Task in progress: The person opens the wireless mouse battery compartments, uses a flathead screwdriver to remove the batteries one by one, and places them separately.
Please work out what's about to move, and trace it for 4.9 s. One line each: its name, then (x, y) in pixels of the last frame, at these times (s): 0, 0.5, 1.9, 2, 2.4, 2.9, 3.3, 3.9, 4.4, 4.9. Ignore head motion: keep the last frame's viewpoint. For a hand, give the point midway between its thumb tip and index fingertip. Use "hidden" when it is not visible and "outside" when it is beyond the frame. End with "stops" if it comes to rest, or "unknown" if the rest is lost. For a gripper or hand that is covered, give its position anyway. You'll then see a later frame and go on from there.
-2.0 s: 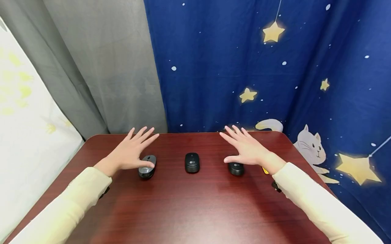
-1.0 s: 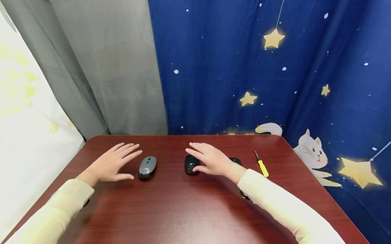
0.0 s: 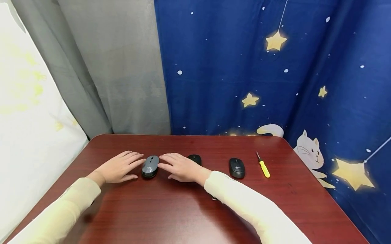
left hand: (137, 169) (139, 170) (141, 169) (141, 169) (141, 169) (141, 169) (140, 167) (142, 166) (143, 162) (144, 160)
right hand: (159, 172) (156, 172) (148, 170) (148, 170) (147, 169) (147, 169) (147, 167) (150, 165) (152, 161) (153, 160)

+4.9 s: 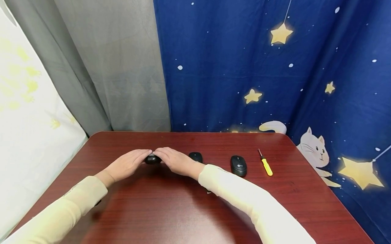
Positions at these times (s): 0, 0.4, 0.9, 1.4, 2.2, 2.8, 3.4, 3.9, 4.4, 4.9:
gray and black wireless mouse: (153, 159) (154, 156) (156, 158) (157, 158) (159, 161) (164, 166) (170, 171) (177, 175) (184, 178) (189, 180)
black plastic battery cover: hidden hidden hidden (158, 151) (160, 151) (166, 156) (173, 160) (180, 165) (187, 168) (191, 169)
left hand: (143, 158) (143, 155) (146, 153) (147, 151) (150, 152) (156, 156) (163, 161) (169, 165) (177, 168) (184, 177)
right hand: (153, 158) (155, 156) (156, 155) (158, 151) (161, 151) (167, 155) (173, 160) (180, 164) (187, 166) (192, 168)

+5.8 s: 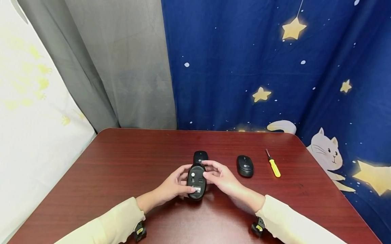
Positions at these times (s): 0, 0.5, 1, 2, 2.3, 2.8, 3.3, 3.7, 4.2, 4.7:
gray and black wireless mouse: (196, 182) (197, 183) (197, 184) (197, 186) (197, 186) (197, 187) (196, 187) (195, 188) (194, 189) (193, 190)
black plastic battery cover: (199, 171) (200, 172) (200, 173) (200, 169) (200, 168) (201, 166) (202, 163) (203, 158) (202, 152) (197, 147)
left hand: (192, 178) (193, 179) (193, 179) (193, 181) (193, 182) (192, 182) (192, 182) (191, 183) (190, 185) (189, 186)
right hand: (199, 169) (196, 171) (195, 172) (197, 170) (197, 170) (197, 169) (198, 164) (199, 158) (198, 152) (195, 147)

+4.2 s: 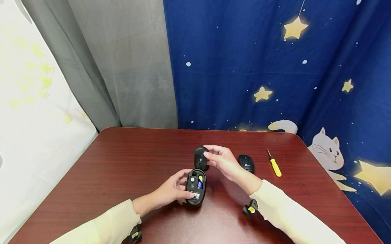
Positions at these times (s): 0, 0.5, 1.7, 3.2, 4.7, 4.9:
gray and black wireless mouse: (195, 188) (194, 189) (192, 192) (186, 195) stops
black plastic battery cover: (203, 151) (199, 146) (180, 152) (172, 159) stops
left hand: (191, 184) (190, 185) (188, 189) (182, 191) stops
right hand: (199, 151) (196, 146) (178, 151) (170, 159) stops

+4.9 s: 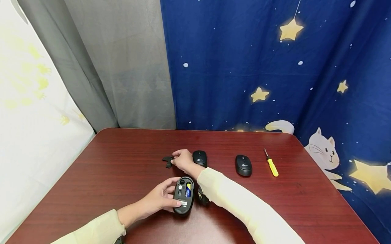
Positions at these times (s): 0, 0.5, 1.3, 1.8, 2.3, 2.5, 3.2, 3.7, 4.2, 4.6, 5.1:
right hand: (168, 159) (168, 157) (173, 154) (190, 147) (209, 143) (217, 143) (247, 144) (265, 150) (273, 161) (271, 165) (270, 167)

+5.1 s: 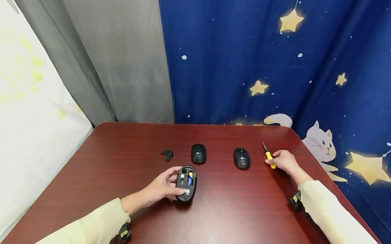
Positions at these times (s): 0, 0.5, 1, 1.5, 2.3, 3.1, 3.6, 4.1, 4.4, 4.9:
yellow-handled flathead screwdriver: (269, 157) (269, 156) (270, 156) (271, 155) (270, 151) (262, 144) (254, 143) (247, 143) (244, 143) (240, 147)
right hand: (268, 160) (268, 162) (268, 163) (268, 162) (265, 155) (262, 148) (259, 145) (254, 142) (250, 141) (242, 139)

